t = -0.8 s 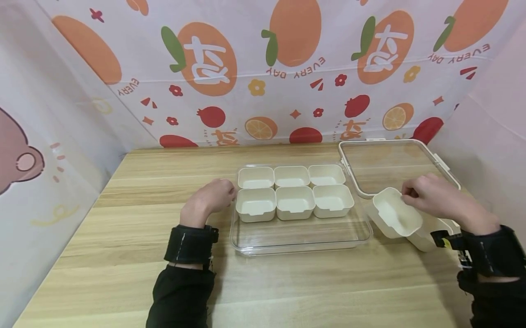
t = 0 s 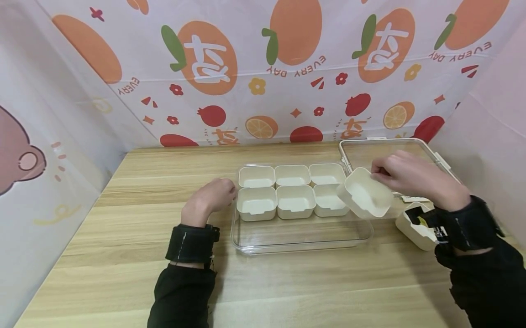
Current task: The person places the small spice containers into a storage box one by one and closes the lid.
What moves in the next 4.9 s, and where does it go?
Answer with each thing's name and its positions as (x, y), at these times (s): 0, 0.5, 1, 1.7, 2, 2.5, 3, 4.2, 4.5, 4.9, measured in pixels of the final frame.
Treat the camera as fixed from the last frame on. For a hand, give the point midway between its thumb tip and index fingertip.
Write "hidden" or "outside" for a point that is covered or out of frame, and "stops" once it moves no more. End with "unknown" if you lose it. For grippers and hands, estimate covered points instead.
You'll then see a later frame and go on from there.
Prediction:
small cream spice container: (365, 194) (344, 190) (322, 195) (291, 209) (283, 216) (274, 222) (267, 230) (257, 231) stops
right hand: (360, 179) (337, 173) (314, 176) (281, 189) (269, 196) (260, 202) (252, 209) (244, 213) stops

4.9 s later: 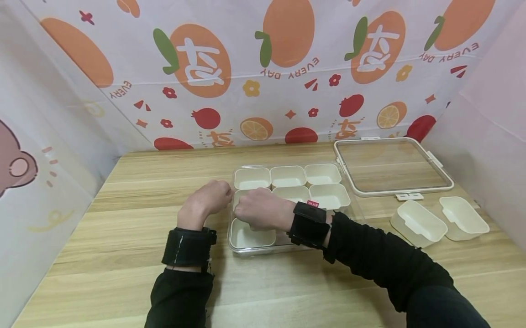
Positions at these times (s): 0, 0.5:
right hand: (238, 217) (252, 203)

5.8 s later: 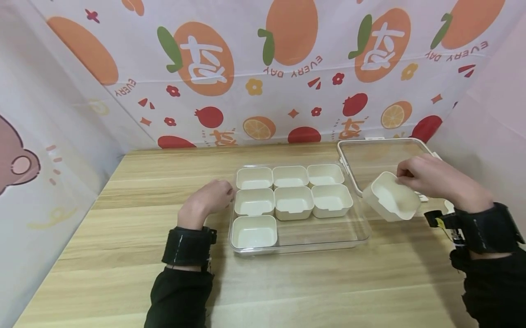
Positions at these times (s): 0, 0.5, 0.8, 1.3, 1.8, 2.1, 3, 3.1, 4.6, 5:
small cream spice container: (391, 197) (363, 190) (350, 190) (329, 196) (313, 209) (309, 212) (307, 218) (305, 219) (301, 230) (301, 230)
right hand: (384, 182) (355, 174) (343, 174) (319, 180) (302, 190) (297, 192) (290, 199) (289, 201) (281, 210) (280, 210)

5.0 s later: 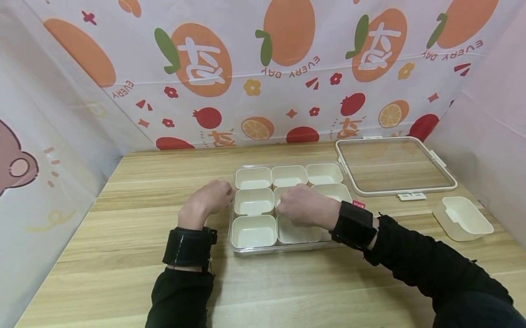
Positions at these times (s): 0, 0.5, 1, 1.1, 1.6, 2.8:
left hand: (217, 199) (216, 199) (216, 199) (217, 201) (216, 209) (217, 210)
right hand: (279, 210) (280, 210) (278, 209) (278, 209) (278, 208) (382, 176)

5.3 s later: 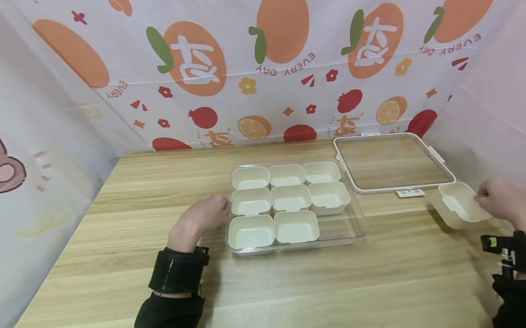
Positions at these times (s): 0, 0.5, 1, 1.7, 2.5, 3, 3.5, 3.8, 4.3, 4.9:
small cream spice container: hidden (449, 198) (425, 190) (387, 189) (363, 193) (354, 202) (342, 208) (344, 211) (345, 215) (341, 218)

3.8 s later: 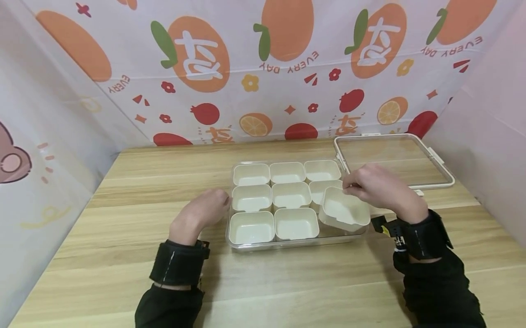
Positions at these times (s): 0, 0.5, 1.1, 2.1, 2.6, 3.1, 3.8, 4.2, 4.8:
small cream spice container: (344, 210) (345, 213) (341, 216) (340, 223) stops
right hand: (334, 194) (334, 197) (328, 200) (322, 208) (336, 186) (338, 185) (343, 192) (344, 182) (397, 174)

